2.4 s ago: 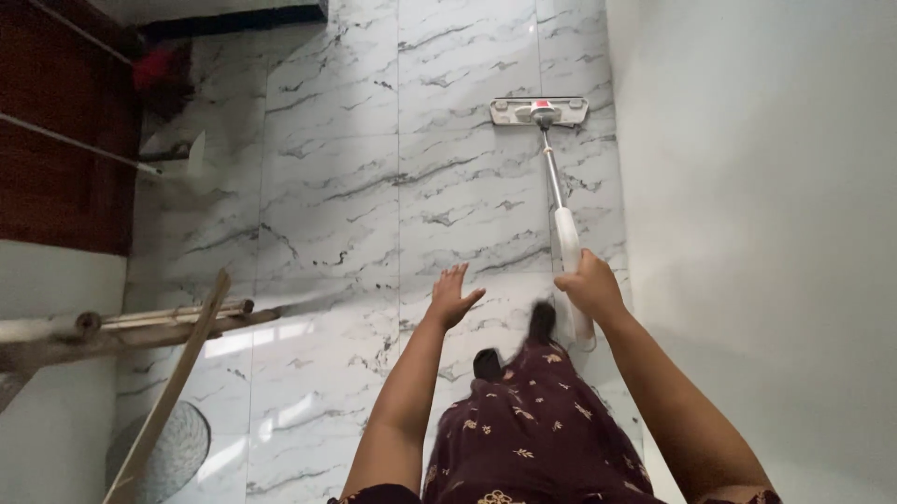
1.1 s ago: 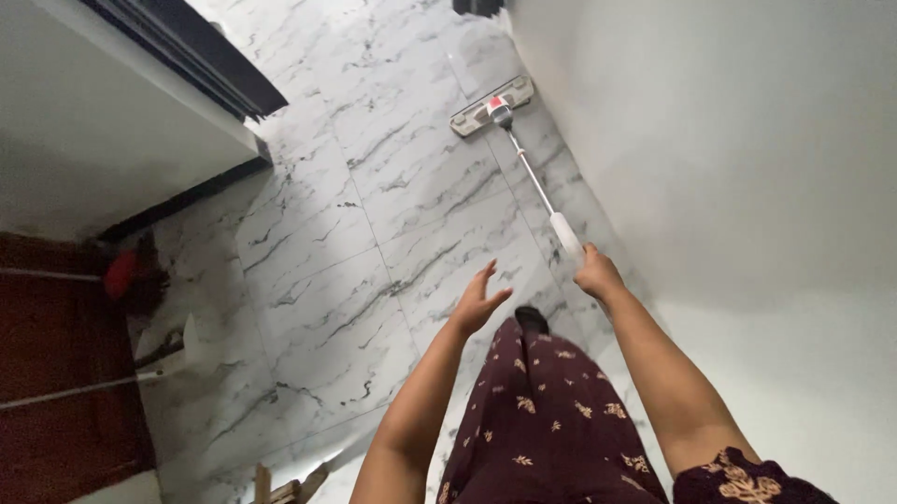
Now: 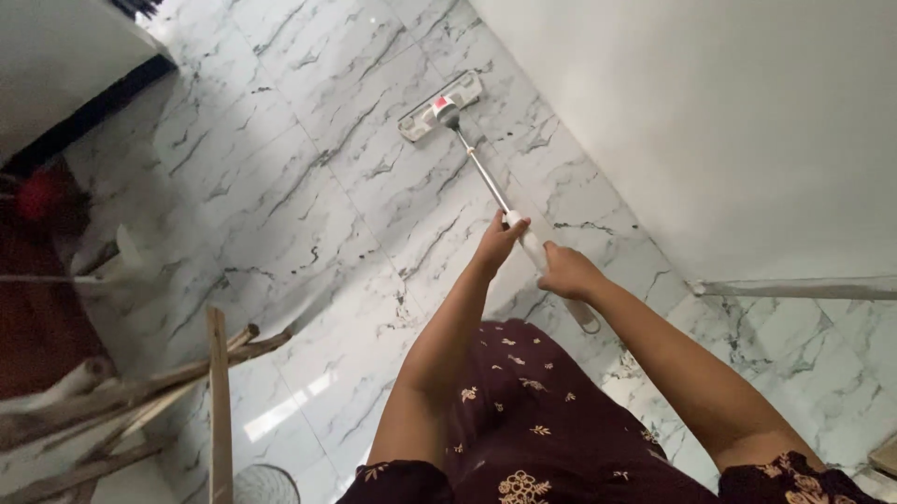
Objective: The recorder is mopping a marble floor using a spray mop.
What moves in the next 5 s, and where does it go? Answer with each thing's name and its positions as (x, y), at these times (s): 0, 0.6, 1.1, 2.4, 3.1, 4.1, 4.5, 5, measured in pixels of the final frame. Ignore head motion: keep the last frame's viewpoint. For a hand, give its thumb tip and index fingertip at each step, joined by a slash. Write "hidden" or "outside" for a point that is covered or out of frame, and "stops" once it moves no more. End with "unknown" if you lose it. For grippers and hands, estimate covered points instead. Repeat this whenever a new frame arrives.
white spray mop: (499, 199) (517, 332) (609, 441) outside outside (891, 473) (817, 323) (799, 313)
left hand: (526, 219)/(515, 210) (552, 365)/(527, 332) (665, 487)/(621, 435) outside outside outside/(878, 470) (770, 429)/(711, 413) (705, 438)/(665, 444)
right hand: (543, 283)/(548, 257) (556, 430)/(561, 398) outside outside outside outside (857, 381)/(845, 349) (849, 361)/(818, 317)

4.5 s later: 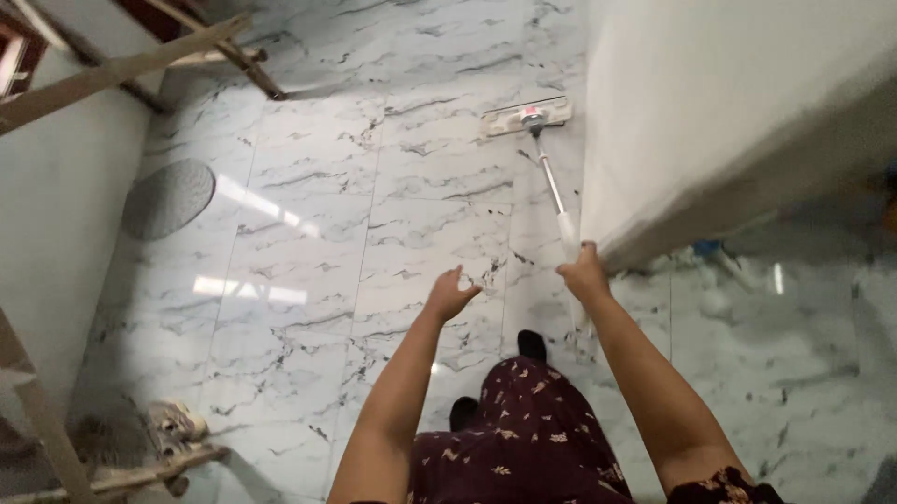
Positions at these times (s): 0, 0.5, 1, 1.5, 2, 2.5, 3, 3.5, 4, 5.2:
white spray mop: (559, 204) (538, 161) (464, 149) (381, 52) (333, 12) outside outside outside outside outside
left hand: (483, 287)/(460, 262) (435, 262)/(409, 254) (434, 240)/(411, 231) (334, 201)/(315, 200) (331, 111)/(311, 103) (298, 22)/(267, 11) outside outside outside outside
right hand: (554, 266)/(572, 251) (545, 220)/(554, 184) (481, 202)/(480, 164) (393, 96)/(398, 69) (340, 56)/(349, 30) outside outside outside outside outside

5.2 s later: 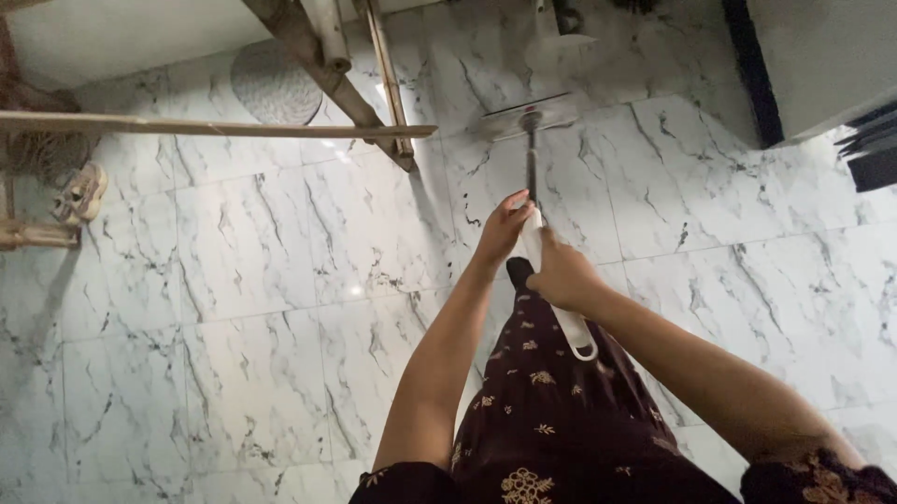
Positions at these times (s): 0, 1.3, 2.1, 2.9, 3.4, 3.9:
white spray mop: (533, 213) (530, 163) (475, 378) (276, 298) (239, 360) (147, 349)
left hand: (529, 205)/(527, 191) (520, 181)/(527, 178) (461, 342)/(468, 339) (335, 400)/(334, 389) (302, 381)/(284, 370) (201, 367)/(198, 359)
right hand: (542, 283)/(554, 234) (546, 226)/(546, 173) (547, 458)/(517, 413) (322, 326)/(312, 296) (264, 342)/(271, 313) (314, 327)/(321, 300)

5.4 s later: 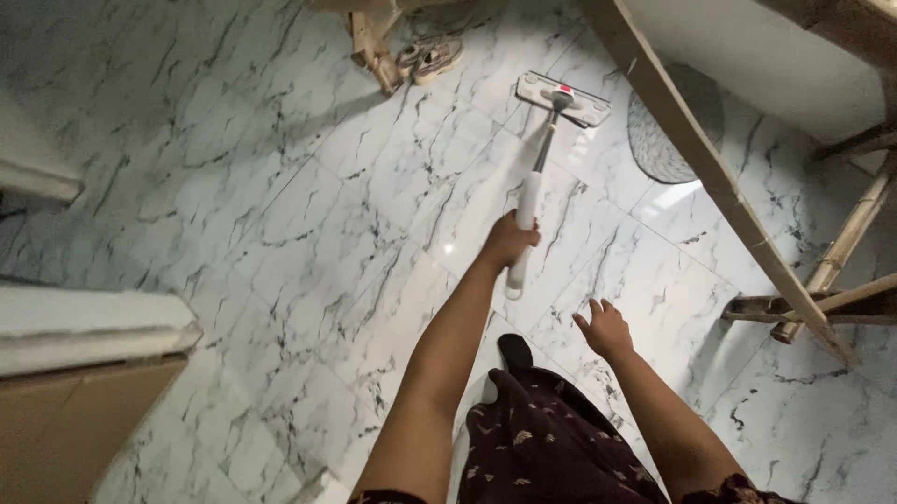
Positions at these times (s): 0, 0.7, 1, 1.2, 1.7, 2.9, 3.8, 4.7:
white spray mop: (533, 179) (368, 195) (355, 178) (381, 152) (425, 82) (341, 83) (246, 217) (72, 298)
left hand: (538, 238)/(535, 226) (339, 257)/(350, 246) (323, 232)/(336, 227) (354, 207)/(361, 202) (395, 128)/(402, 126) (339, 132)/(345, 127) (221, 272)/(233, 264) (107, 324)/(103, 316)
right hand: (572, 315)/(592, 298) (476, 270)/(498, 261) (449, 273)/(471, 265) (459, 264)/(483, 264) (453, 206)/(475, 211) (367, 257)/(396, 246) (235, 226)/(277, 208) (236, 288)/(250, 264)

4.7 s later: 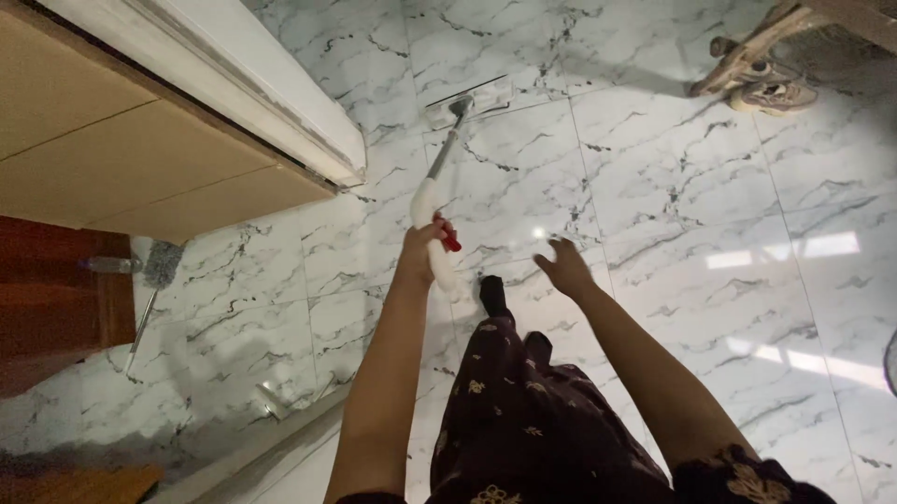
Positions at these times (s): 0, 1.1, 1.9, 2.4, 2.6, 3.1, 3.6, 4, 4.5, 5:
white spray mop: (430, 181) (390, 10) outside outside outside outside outside outside outside outside
left hand: (443, 229)/(438, 214) (403, 73)/(399, 66) outside outside outside outside outside outside outside outside
right hand: (533, 256)/(550, 237) (492, 111)/(510, 91) (524, 9)/(546, 1) outside outside outside outside outside outside outside

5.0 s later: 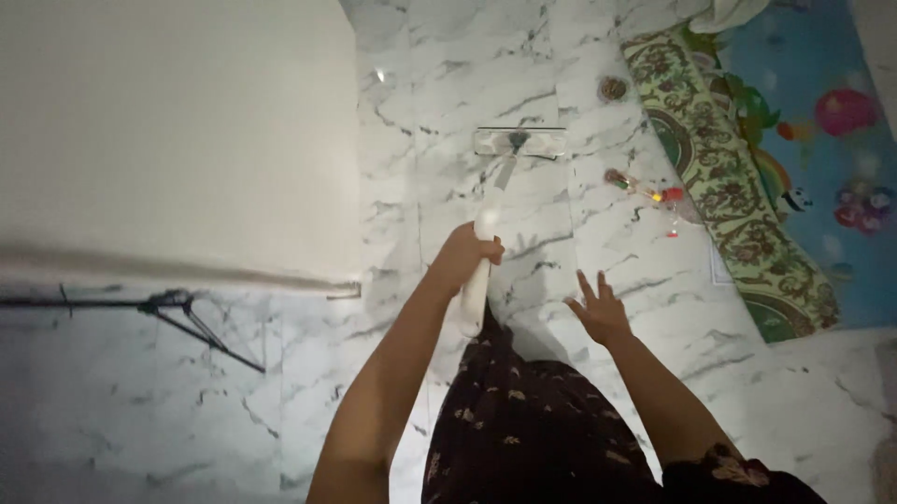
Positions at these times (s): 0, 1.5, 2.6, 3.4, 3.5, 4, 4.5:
white spray mop: (489, 214) outside outside outside outside outside outside
left hand: (502, 253)/(497, 248) outside outside outside outside outside outside
right hand: (563, 302)/(579, 269) (555, 102)/(572, 90) outside outside outside outside outside

